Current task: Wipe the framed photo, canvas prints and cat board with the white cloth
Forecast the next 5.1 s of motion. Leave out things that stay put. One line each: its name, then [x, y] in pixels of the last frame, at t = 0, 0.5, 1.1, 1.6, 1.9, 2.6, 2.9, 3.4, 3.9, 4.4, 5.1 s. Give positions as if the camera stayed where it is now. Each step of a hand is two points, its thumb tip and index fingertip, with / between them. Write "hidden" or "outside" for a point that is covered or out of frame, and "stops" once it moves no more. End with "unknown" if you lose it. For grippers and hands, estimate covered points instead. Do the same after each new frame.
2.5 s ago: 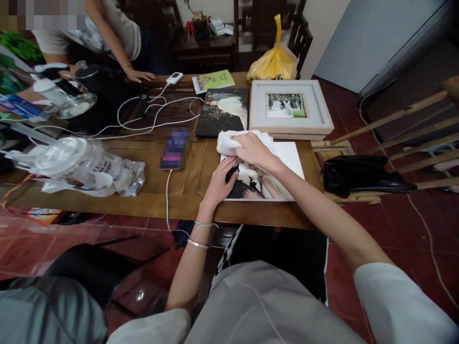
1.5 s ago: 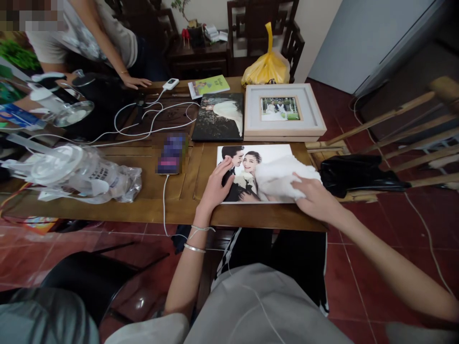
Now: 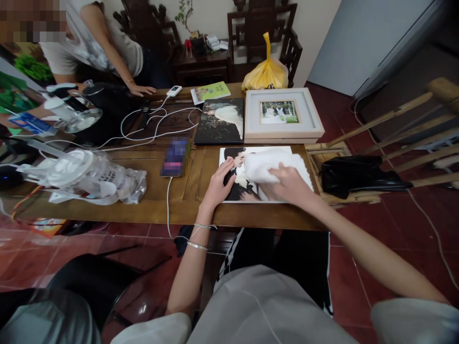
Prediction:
white cloth: [275, 169] [266, 171] [267, 182] [279, 162] [248, 167] [267, 155] [237, 148] [294, 167] [290, 167] [287, 164] [278, 157]
left hand: [235, 175]/[238, 162] [235, 175]/[239, 162] [235, 174]/[238, 161] [236, 174]/[239, 162] [216, 171]/[223, 151] [237, 177]/[240, 163] stops
right hand: [275, 184]/[266, 183] [267, 184]/[256, 184] [261, 201]/[248, 195] [278, 175]/[270, 174] [242, 189]/[233, 185] [268, 161]/[264, 164] [237, 152]/[229, 154] [302, 184]/[301, 186] [294, 179]/[289, 183] [292, 176]/[287, 179] [282, 159]/[277, 162]

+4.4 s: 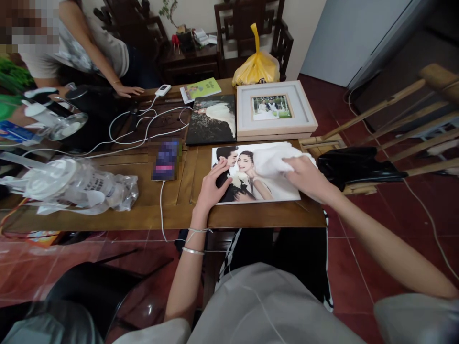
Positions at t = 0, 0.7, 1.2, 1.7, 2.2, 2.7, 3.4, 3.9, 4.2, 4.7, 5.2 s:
white cloth: [281, 161] [271, 155] [284, 188] [262, 160] [263, 175] [278, 163] [270, 181] [227, 149] [260, 148] [294, 199] [267, 149]
right hand: [286, 174]/[282, 177] [275, 157]/[271, 160] [288, 209]/[274, 208] [261, 167]/[254, 170] [260, 190]/[249, 187] [279, 170]/[275, 174] [273, 195]/[261, 195] [225, 152]/[218, 156] [263, 148]/[261, 148] [307, 225]/[294, 228] [271, 148]/[270, 150]

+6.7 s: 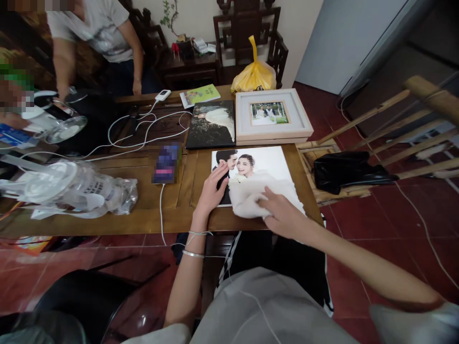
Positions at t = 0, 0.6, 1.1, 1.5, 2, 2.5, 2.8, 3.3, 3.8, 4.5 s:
white cloth: [264, 196] [258, 168] [260, 166] [249, 199] [234, 153] [283, 158] [293, 197] [274, 154] [279, 190] [257, 191]
left hand: [228, 178]/[233, 166] [225, 176]/[228, 163] [226, 176]/[229, 162] [212, 175]/[220, 156] [227, 178]/[229, 165] [226, 178]/[229, 163] [227, 178]/[229, 163] [226, 178]/[229, 163] [228, 178]/[229, 163] [220, 172]/[223, 161]
right hand: [267, 216]/[250, 213] [252, 180]/[242, 178] [254, 176]/[242, 173] [240, 225]/[229, 227] [232, 161]/[222, 163] [291, 175]/[288, 176] [308, 228]/[296, 230] [266, 165]/[258, 164] [288, 212]/[275, 212] [256, 216]/[243, 217]

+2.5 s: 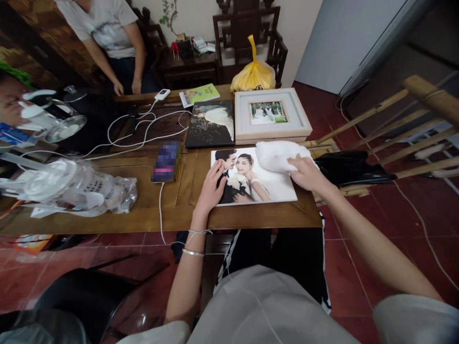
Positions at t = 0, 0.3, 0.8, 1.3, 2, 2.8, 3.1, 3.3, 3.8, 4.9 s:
white cloth: [282, 157] [292, 196] [272, 153] [278, 189] [256, 190] [248, 176] [379, 106] [339, 142] [356, 161] [289, 190]
white wedding portrait board with cat-shaped stand: [252, 175] [252, 175] [252, 175] [252, 175] [252, 175] [282, 155] [303, 141] [274, 160] [250, 183] [249, 174]
left hand: [225, 177]/[227, 162] [226, 177]/[228, 162] [225, 177]/[228, 162] [227, 177]/[228, 162] [219, 171]/[222, 160] [164, 188]/[168, 128] [224, 179]/[228, 175] [225, 179]/[228, 178] [212, 174]/[213, 180] [223, 181]/[211, 175]
right hand: [290, 173]/[287, 175] [306, 226]/[294, 228] [265, 164]/[256, 163] [286, 210]/[273, 211] [255, 214]/[242, 215] [243, 210]/[247, 224] [335, 151]/[374, 133] [344, 165]/[329, 142] [368, 169]/[378, 159] [284, 208]/[279, 218]

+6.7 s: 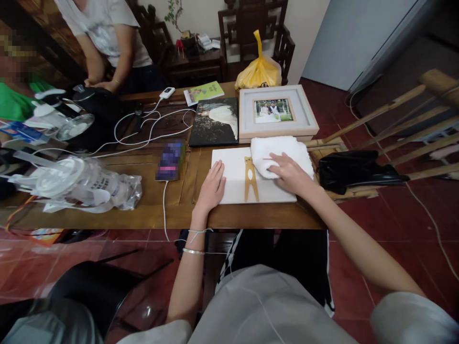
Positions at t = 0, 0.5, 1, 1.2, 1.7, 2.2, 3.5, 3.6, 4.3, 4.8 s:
white cloth: [280, 158] [287, 180] [288, 172] [295, 198] [265, 167] [263, 167] [256, 188] [254, 172] [268, 153] [295, 194]
right hand: [279, 176]/[264, 173] [295, 198]/[277, 199] [290, 188]/[274, 188] [306, 221]/[285, 225] [251, 188]/[241, 184] [252, 186]/[238, 182] [246, 211]/[234, 207] [247, 191]/[236, 186] [265, 144]/[259, 150] [297, 214]/[281, 214]

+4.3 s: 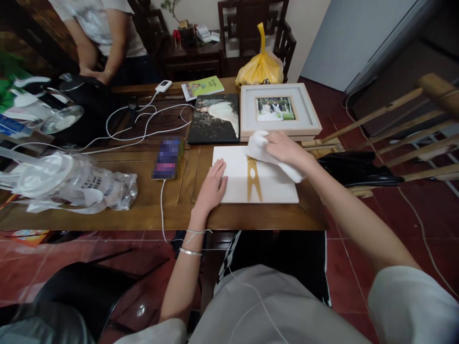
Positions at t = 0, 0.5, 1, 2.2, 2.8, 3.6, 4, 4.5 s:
white cloth: [271, 153] [298, 195] [284, 154] [268, 198] [265, 180] [263, 178] [263, 175] [253, 196]
left hand: [226, 177]/[229, 163] [226, 176]/[228, 164] [226, 176]/[229, 164] [225, 176]/[228, 162] [226, 176]/[228, 162] [225, 175]/[228, 162] [226, 175]/[228, 163] [218, 169]/[222, 156]
right hand: [268, 143]/[261, 150] [301, 216]/[284, 215] [281, 158]/[276, 164] [268, 226]/[248, 220] [251, 200]/[243, 201] [252, 196]/[242, 197] [255, 190]/[238, 187] [238, 216]/[232, 218]

